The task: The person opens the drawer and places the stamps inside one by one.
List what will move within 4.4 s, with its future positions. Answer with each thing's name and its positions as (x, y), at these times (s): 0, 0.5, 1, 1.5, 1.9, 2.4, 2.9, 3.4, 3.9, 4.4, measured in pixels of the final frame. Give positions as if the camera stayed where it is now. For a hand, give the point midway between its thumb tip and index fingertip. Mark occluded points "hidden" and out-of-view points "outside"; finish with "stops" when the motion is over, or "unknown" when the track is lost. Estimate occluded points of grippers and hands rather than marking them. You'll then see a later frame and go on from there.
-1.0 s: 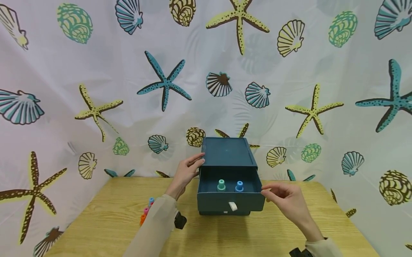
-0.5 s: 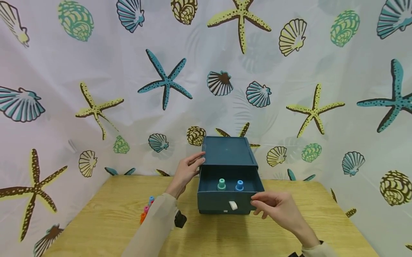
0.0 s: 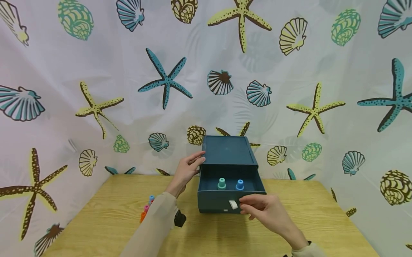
dark blue drawer with white pull tab: (231, 196) (231, 196) (230, 194) (230, 189) (230, 186) (229, 183) (230, 180) (229, 177) (229, 174) (229, 173)
right hand: (226, 197) (220, 198) (219, 196) (219, 190) (218, 187) (218, 183) (217, 179) (217, 175) stops

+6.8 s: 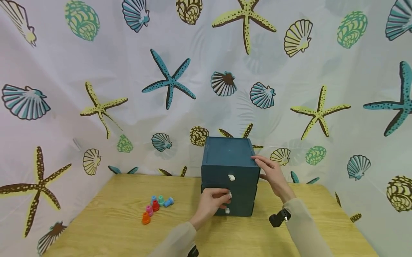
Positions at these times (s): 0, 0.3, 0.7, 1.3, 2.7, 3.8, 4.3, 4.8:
dark blue drawer with white pull tab: (230, 193) (230, 193) (230, 197) (229, 200) (230, 207) stops
left hand: (218, 186) (218, 188) (218, 192) (218, 197) (220, 211) (216, 214) (204, 206) (192, 199)

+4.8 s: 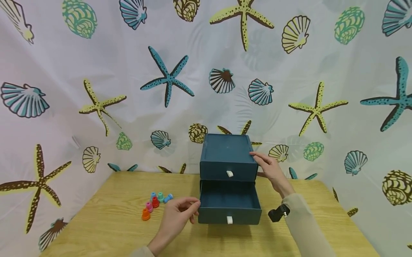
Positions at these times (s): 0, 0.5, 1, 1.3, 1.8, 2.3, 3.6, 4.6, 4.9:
orange stamp: (145, 214) (145, 214) (145, 214) (145, 214) (145, 214) (146, 215) (150, 206) (166, 194) (175, 191)
left hand: (191, 195) (176, 192) (156, 187) (151, 188) (146, 197) (145, 201) (148, 191) (163, 182) (170, 180)

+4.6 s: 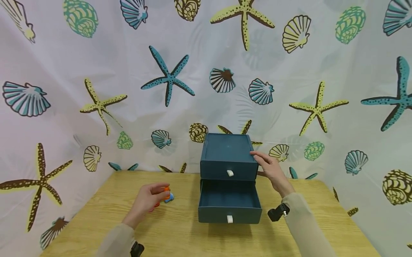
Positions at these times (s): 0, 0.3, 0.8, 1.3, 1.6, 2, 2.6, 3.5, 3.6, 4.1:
orange stamp: (167, 193) (176, 190) (188, 188) (199, 183) (205, 183) (213, 185) stops
left hand: (163, 181) (171, 179) (182, 177) (191, 172) (197, 173) (204, 177) stops

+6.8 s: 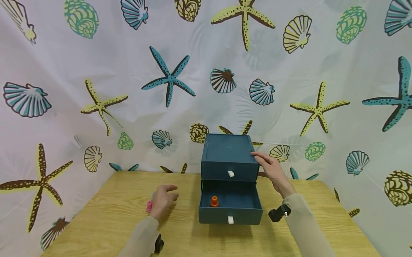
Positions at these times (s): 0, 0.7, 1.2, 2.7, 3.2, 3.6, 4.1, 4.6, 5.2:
blue stamp: hidden (174, 198) (176, 202) (188, 183) (190, 177) (193, 177) (198, 177) (206, 178) (214, 181)
left hand: (169, 185) (168, 190) (171, 194) (184, 176) (185, 172) (186, 170) (190, 169) (199, 171) (205, 173)

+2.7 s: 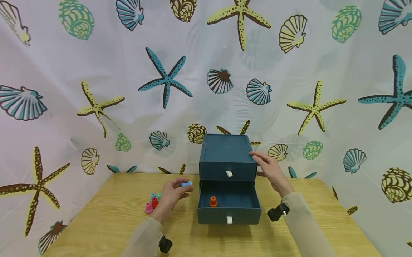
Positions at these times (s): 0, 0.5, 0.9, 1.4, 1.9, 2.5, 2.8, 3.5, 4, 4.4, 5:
blue stamp: (187, 184) (188, 178) (191, 177) (196, 177) (204, 179) (212, 181) (215, 183) (226, 190) stops
left hand: (182, 177) (183, 172) (184, 170) (188, 170) (197, 172) (203, 174) (206, 176) (215, 182) stops

